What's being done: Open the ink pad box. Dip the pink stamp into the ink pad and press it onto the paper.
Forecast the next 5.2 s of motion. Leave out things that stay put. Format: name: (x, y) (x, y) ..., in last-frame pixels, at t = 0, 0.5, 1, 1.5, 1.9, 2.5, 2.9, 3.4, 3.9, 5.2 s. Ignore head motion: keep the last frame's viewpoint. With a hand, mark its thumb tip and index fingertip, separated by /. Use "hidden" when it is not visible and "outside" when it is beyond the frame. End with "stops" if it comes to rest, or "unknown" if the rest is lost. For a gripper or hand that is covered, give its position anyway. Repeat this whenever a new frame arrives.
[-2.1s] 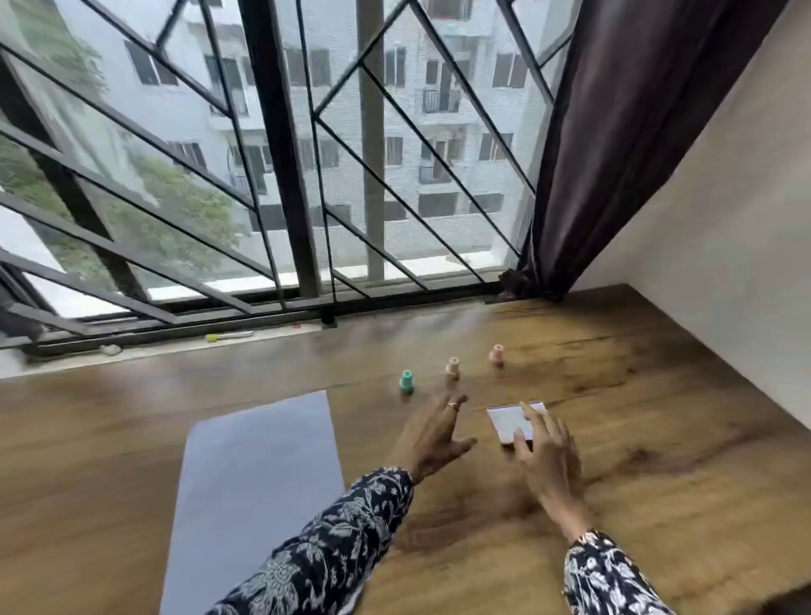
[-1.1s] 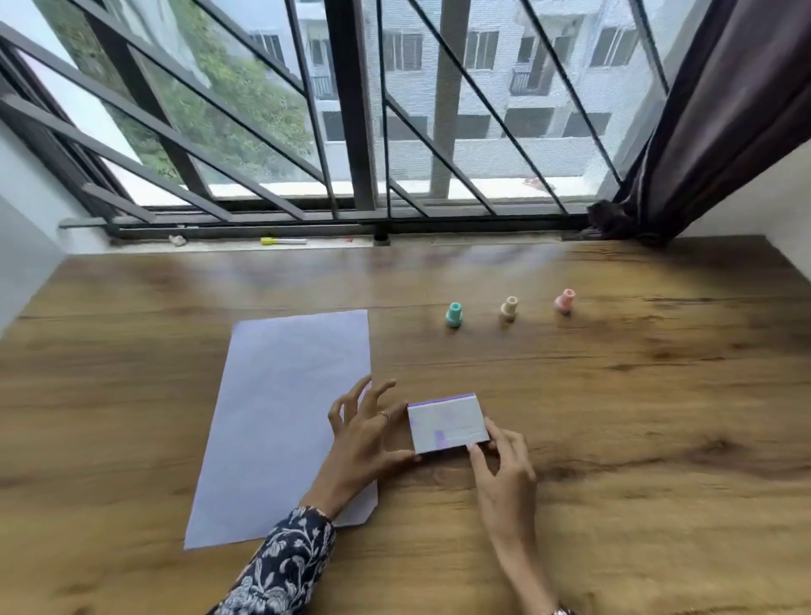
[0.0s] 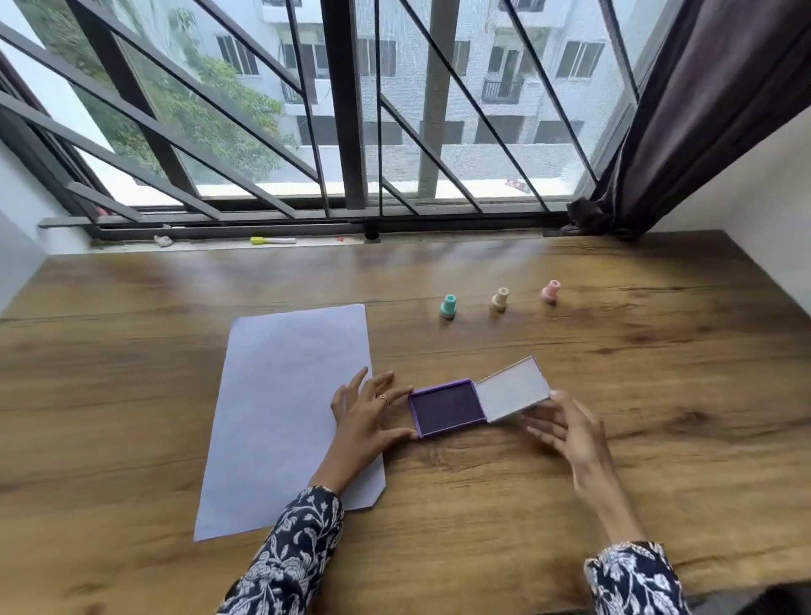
pink stamp: (551, 292) (551, 292) (552, 291) (542, 311) (498, 338) (482, 382) (456, 388) (443, 412) (344, 372) (241, 317)
yellow smiley stamp cap: hidden hidden hidden (530, 317) (451, 339) (414, 359) stops
left hand: (417, 428)/(410, 385) (405, 385)/(412, 385) (540, 312)/(551, 312) (527, 314)/(533, 312) (460, 342)/(461, 331) (430, 412)/(412, 369) (432, 436)/(414, 384) (431, 438)/(415, 385) (259, 383)/(247, 351) (227, 384)/(226, 337)
right hand: (548, 394)/(536, 391) (544, 389)/(555, 403) (547, 292)/(549, 279) (540, 315)/(541, 303) (508, 339)/(500, 338) (492, 382)/(489, 377) (455, 379)/(451, 380) (445, 404)/(439, 407) (339, 370)/(340, 369) (242, 315)/(246, 315)

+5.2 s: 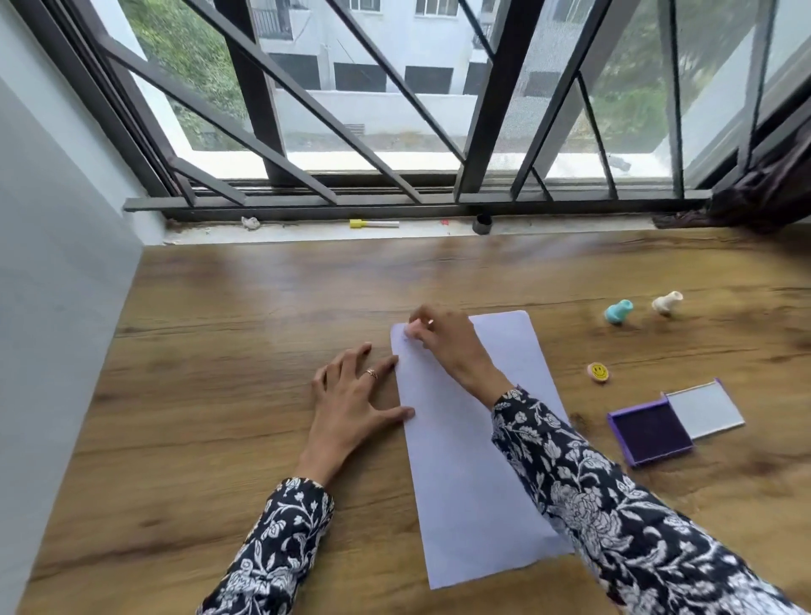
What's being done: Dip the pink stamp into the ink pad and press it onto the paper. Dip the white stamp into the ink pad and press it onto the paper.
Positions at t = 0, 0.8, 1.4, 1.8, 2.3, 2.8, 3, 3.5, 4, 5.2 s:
pink stamp: (416, 330) (687, 378) (689, 370) (682, 364) (718, 329) (717, 305) stops
white stamp: (667, 303) (667, 303) (667, 303) (667, 303) (667, 303) (667, 303) (667, 303) (675, 310) (704, 359) (684, 434)
yellow smiley stamp cap: (598, 372) (598, 372) (637, 365) (650, 363) hidden hidden hidden hidden hidden hidden
stamp cap with red heart: hidden hidden hidden hidden hidden hidden hidden hidden (683, 357) (593, 390)
left hand: (412, 406)/(394, 350) (602, 377)/(596, 347) (645, 369)/(648, 360) (661, 366)/(660, 355) (722, 336)/(712, 327) (728, 308)/(717, 307) (690, 324)/(685, 331) (667, 312)/(674, 308) (707, 363)/(700, 350) (638, 464)/(610, 395)
right hand: (415, 327)/(415, 325) (680, 377)/(672, 368) (676, 376)/(691, 358) (681, 365)/(679, 350) (700, 346)/(698, 326) (718, 318)/(718, 302) (714, 328)/(716, 323) (676, 324)/(678, 297) (711, 355)/(704, 352) (686, 439)/(677, 424)

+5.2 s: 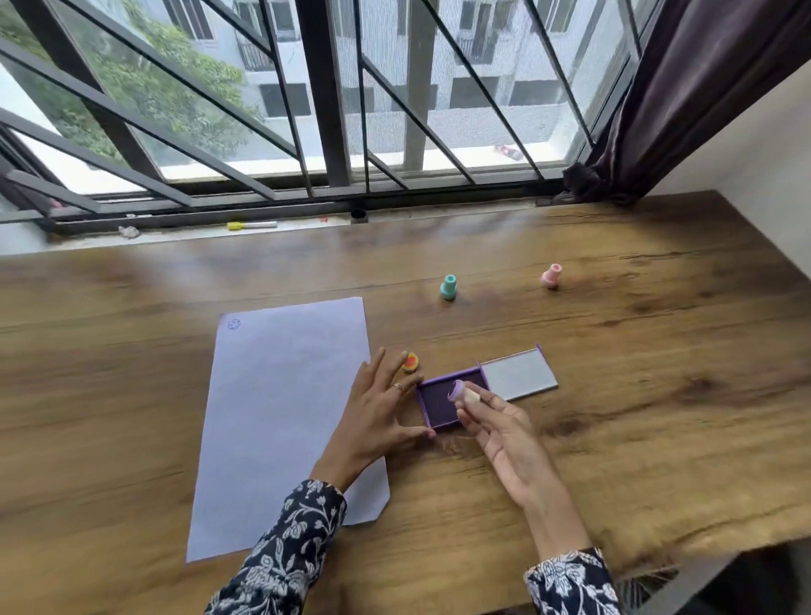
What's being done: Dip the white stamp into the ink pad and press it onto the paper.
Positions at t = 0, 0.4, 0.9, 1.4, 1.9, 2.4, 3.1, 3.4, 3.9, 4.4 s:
white stamp: (464, 394) (447, 404) (438, 401) (357, 367) (243, 316) (237, 318) (297, 297) (408, 328) (453, 349) (457, 328)
stamp cap with red heart: (411, 363) (411, 363) (411, 363) (411, 363) (411, 363) (411, 363) (411, 363) (411, 363) (411, 355) (440, 332)
left hand: (435, 429)/(420, 365) (434, 426)/(420, 367) (433, 423)/(421, 367) (280, 385)/(271, 355) (229, 355)/(224, 309) (230, 354)/(223, 308) (215, 332)/(203, 294) (335, 360)/(339, 343) (415, 356)/(412, 346) (440, 332)/(448, 326)
right hand: (463, 399)/(459, 385) (442, 398)/(450, 401) (424, 391)/(438, 392) (361, 356)/(359, 363) (246, 310)/(252, 311) (251, 307)/(248, 315) (294, 296)/(299, 302) (413, 328)/(407, 326) (451, 352)/(447, 345) (451, 344)/(454, 322)

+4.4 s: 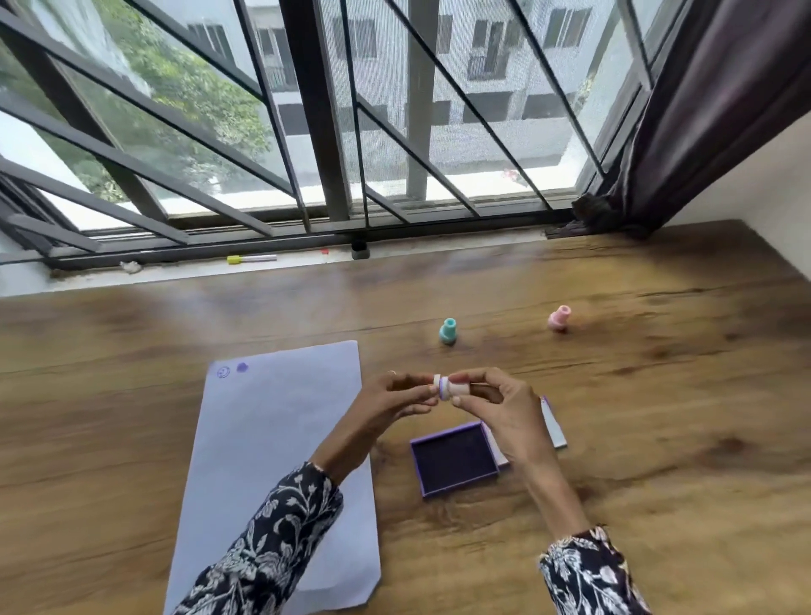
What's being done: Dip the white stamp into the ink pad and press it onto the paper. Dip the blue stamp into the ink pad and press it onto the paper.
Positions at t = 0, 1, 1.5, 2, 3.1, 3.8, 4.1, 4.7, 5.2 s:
white stamp: (452, 388) (491, 345) (506, 321) stops
teal blue stamp: (449, 330) (449, 330) (449, 330) (449, 330) (479, 424) (466, 467) (463, 468) (460, 462) (259, 367)
left hand: (436, 388)/(444, 382) (490, 357)/(486, 347) (506, 330)/(495, 325) (430, 337)/(440, 332) (402, 411)/(403, 379) (432, 492)/(419, 421) (432, 490)/(420, 421) (406, 490)/(382, 407) (218, 429)/(194, 356)
right hand: (448, 402)/(449, 380) (491, 359)/(494, 336) (511, 334)/(514, 324) (456, 342)/(456, 324) (485, 418)/(479, 416) (463, 465)/(466, 450) (458, 467)/(461, 453) (460, 461)/(463, 448) (251, 368)/(262, 364)

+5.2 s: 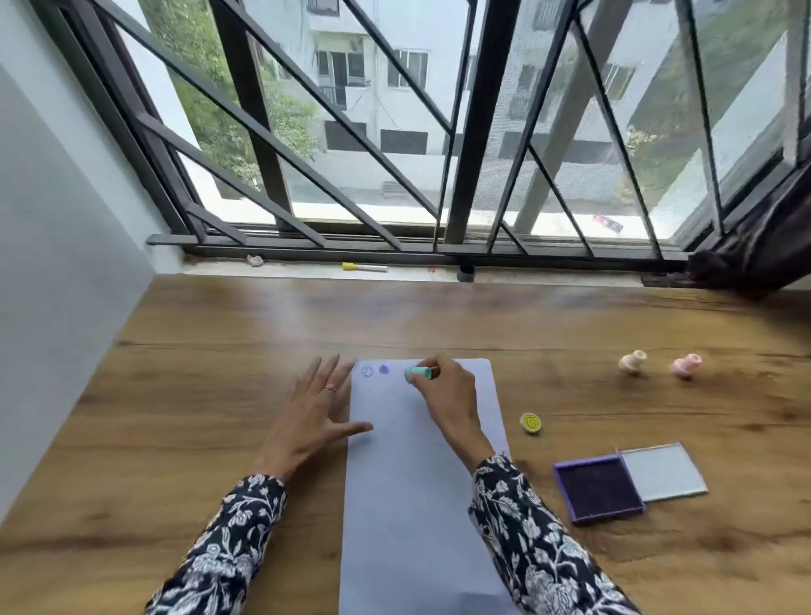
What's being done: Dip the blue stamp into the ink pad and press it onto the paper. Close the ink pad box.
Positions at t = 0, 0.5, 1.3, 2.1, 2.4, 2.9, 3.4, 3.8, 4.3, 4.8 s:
purple ink pad box: (598, 489) (598, 489) (598, 489) (598, 489) (598, 489) (598, 489) (598, 489) (598, 489) (598, 489) (583, 477)
teal blue stamp: (418, 373) (400, 367) (434, 356) (600, 433) (607, 419) (622, 403) (587, 373) (557, 354) stops
yellow-green stamp cap: (531, 422) (531, 422) (531, 422) (531, 413) (577, 417) (602, 404) hidden hidden hidden hidden
left hand: (373, 426)/(349, 354) (369, 431)/(356, 361) (368, 428)/(355, 359) (541, 421)/(536, 413) (581, 419)/(591, 414) (609, 406)/(624, 400) (589, 383)/(577, 372) (555, 359)/(545, 349) (578, 452)/(554, 416) (578, 510)/(540, 453)
right hand: (410, 373)/(416, 370) (404, 361)/(410, 359) (424, 356)/(430, 362) (598, 434)/(592, 427) (598, 429)/(605, 410) (623, 391)/(620, 404) (585, 389)/(584, 370) (567, 362)/(561, 350) (690, 463)/(691, 456) (708, 469)/(712, 467)

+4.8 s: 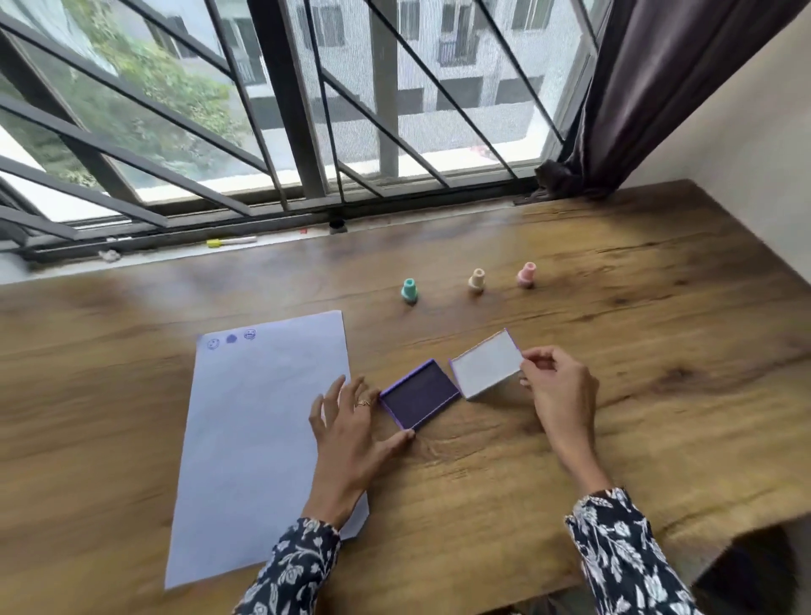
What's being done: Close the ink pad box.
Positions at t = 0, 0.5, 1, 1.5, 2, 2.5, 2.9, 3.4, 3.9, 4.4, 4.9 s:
purple ink pad box: (419, 396) (407, 395) (409, 393) (413, 386) (412, 383) (415, 382) (413, 382) (413, 386) (436, 375) (544, 323) (556, 315)
white ink pad lid: (488, 364) (429, 402) (429, 408) (430, 405) (420, 392) (432, 397) (430, 397) (414, 384) (434, 373) (544, 320) (556, 313)
left hand: (412, 426)/(379, 383) (371, 405)/(374, 395) (370, 398)/(375, 397) (369, 395)/(380, 382) (368, 391)/(385, 383) (364, 393)/(388, 377) (364, 393)/(388, 377) (366, 391)/(386, 379) (424, 401)/(412, 392) (528, 333)/(517, 328) (539, 334)/(528, 326)
right hand: (522, 362)/(519, 359) (417, 452)/(416, 434) (405, 436)/(433, 374) (408, 436)/(442, 366) (402, 421)/(423, 350) (413, 427)/(438, 354) (411, 426)/(435, 353) (396, 414)/(419, 345) (469, 378)/(465, 360) (575, 338)/(575, 324) (576, 334)/(592, 317)

